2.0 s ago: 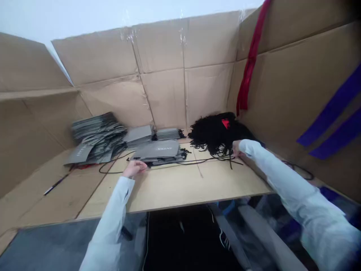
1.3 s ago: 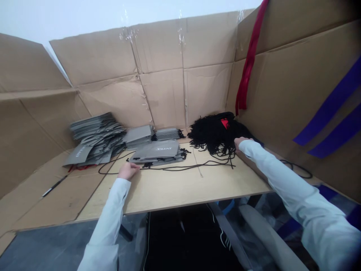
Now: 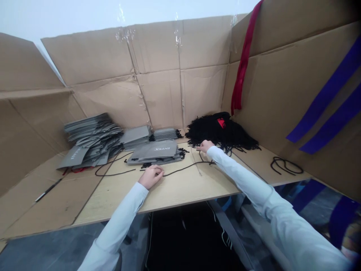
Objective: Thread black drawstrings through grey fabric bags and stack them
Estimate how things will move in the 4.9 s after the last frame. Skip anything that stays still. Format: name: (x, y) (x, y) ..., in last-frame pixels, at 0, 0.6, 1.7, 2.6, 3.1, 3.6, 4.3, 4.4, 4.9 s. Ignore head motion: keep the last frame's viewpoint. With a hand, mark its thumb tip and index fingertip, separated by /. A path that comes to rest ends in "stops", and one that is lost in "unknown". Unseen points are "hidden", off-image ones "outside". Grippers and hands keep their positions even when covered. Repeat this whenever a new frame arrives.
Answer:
black drawstring: (186, 167) (201, 172) (192, 172) stops
long thin metal threading needle: (197, 166) (197, 166) (161, 130) (170, 153) hidden hidden hidden hidden hidden
left hand: (164, 172)/(165, 175) (194, 178)/(198, 175) (143, 143)/(146, 140) (175, 147)/(176, 146) (176, 149)/(176, 146) (180, 151)/(172, 144) (179, 150)/(174, 145) (179, 150)/(175, 146) (175, 147)/(176, 147)
right hand: (197, 149)/(201, 149) (190, 146)/(193, 146) (183, 147)/(180, 143) (177, 147)/(178, 149) (179, 148)/(180, 150) (178, 144)/(177, 150) (178, 149)/(182, 148) (179, 149)/(181, 147) (177, 149)/(177, 147)

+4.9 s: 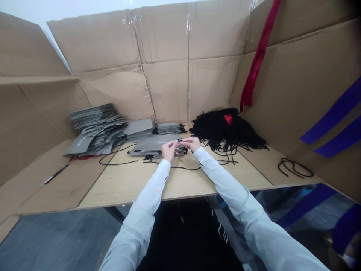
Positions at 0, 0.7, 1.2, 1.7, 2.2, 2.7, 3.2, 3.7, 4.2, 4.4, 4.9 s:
grey fabric bag with white logo: (161, 142) (161, 142) (161, 142) (161, 142) (166, 142) (165, 142) (164, 143) (166, 128) (166, 129) (164, 130) (165, 135)
long thin metal threading needle: hidden (170, 174) (175, 173) (183, 141) (181, 145) (178, 146) (180, 146) hidden hidden hidden hidden
left hand: (178, 141)/(178, 141) (179, 142)/(179, 140) (177, 141)/(178, 140) (169, 141)/(172, 143) (172, 147)/(172, 150) (167, 148)/(172, 154) (171, 149)/(174, 151) (173, 149)/(171, 149) (176, 147)/(173, 145) (174, 144)/(172, 144) (177, 147)/(176, 147)
right hand: (180, 143)/(180, 141) (181, 142)/(180, 142) (178, 145)/(180, 146) (180, 140)/(184, 141) (180, 146)/(182, 147) (176, 147)/(178, 149) (175, 147)/(178, 148) (172, 146)/(174, 147) (176, 143)/(177, 144) (179, 142)/(180, 143) (180, 144)/(180, 145)

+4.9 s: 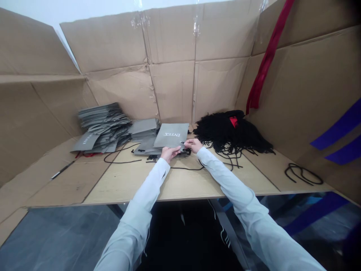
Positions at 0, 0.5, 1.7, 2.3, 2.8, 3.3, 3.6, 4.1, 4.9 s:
grey fabric bag with white logo: (171, 135) (172, 136) (181, 137) (172, 141) (172, 137) (165, 137) (154, 137) (159, 139) (162, 138)
long thin metal threading needle: hidden hidden hidden hidden hidden (184, 146) (183, 141) (192, 136) (185, 141)
left hand: (181, 148)/(180, 148) (179, 145)/(174, 149) (184, 149)/(183, 151) (178, 144)/(177, 147) (182, 148)/(181, 149) (178, 145)/(174, 148) (168, 142)/(163, 145) (172, 144)/(170, 145) (172, 144)/(173, 146)
right hand: (184, 145)/(184, 146) (183, 146)/(183, 148) (187, 144)/(186, 145) (185, 148)/(185, 148) (185, 149)/(186, 150) (188, 152)/(187, 145) (202, 150)/(201, 145) (213, 128)/(214, 130) (191, 141)/(190, 144)

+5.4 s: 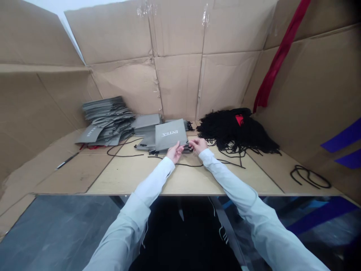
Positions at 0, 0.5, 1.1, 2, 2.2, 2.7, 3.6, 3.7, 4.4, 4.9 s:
grey fabric bag with white logo: (171, 135) (175, 139) (177, 138) (178, 139) (177, 139) (177, 140) (170, 137) (171, 138) stops
black drawstring: (197, 166) (198, 166) (198, 166) (197, 166) (197, 166) (197, 165) (184, 164) (184, 164) (182, 161) (149, 164)
long thin metal threading needle: (189, 143) (192, 142) (195, 141) (195, 142) (195, 142) (195, 144) (170, 139) (170, 139) (175, 139) (174, 140)
left hand: (179, 141)/(182, 143) (173, 143)/(180, 147) (156, 145)/(157, 145) (160, 147)/(160, 142) (159, 144)/(158, 143) (160, 147)/(156, 146) (162, 144)/(160, 143) (164, 146)/(164, 145) (163, 162)/(164, 165) (178, 161)/(181, 164)
right hand: (189, 141)/(189, 143) (192, 142)/(191, 145) (194, 142)/(195, 144) (196, 143)/(196, 145) (194, 143)/(195, 146) (194, 144)/(196, 143) (180, 142)/(177, 139) (181, 142)/(178, 138) (186, 141)/(183, 138) (184, 143)/(181, 140)

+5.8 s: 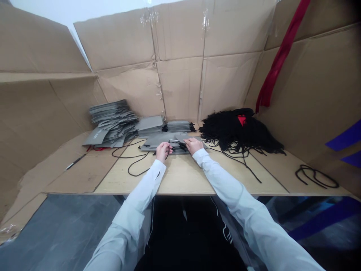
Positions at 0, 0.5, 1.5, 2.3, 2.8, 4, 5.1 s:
long thin metal threading needle: (177, 141) (175, 141) (174, 141) (173, 143) (175, 145) (202, 140) (214, 135)
left hand: (169, 144)/(169, 145) (167, 143)/(168, 144) (168, 143)/(167, 142) (167, 142)/(164, 140) (170, 143)/(170, 143) (172, 150)/(171, 145) (176, 149)/(173, 141)
right hand: (186, 144)/(184, 141) (185, 144)/(182, 141) (183, 144)/(181, 142) (184, 145)/(180, 143) (184, 144)/(180, 143) (201, 145)/(201, 139) (215, 131)/(216, 135)

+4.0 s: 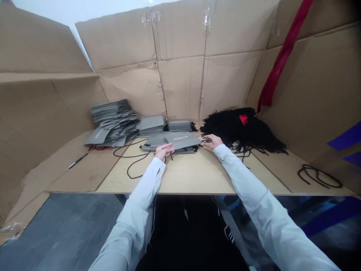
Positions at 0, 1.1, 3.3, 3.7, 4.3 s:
black drawstring: (130, 167) (136, 164) hidden (205, 142) (203, 145)
long thin metal threading needle: (203, 140) (216, 135) hidden hidden (231, 141)
right hand: (203, 145)/(203, 138) (217, 130)/(217, 135) unknown

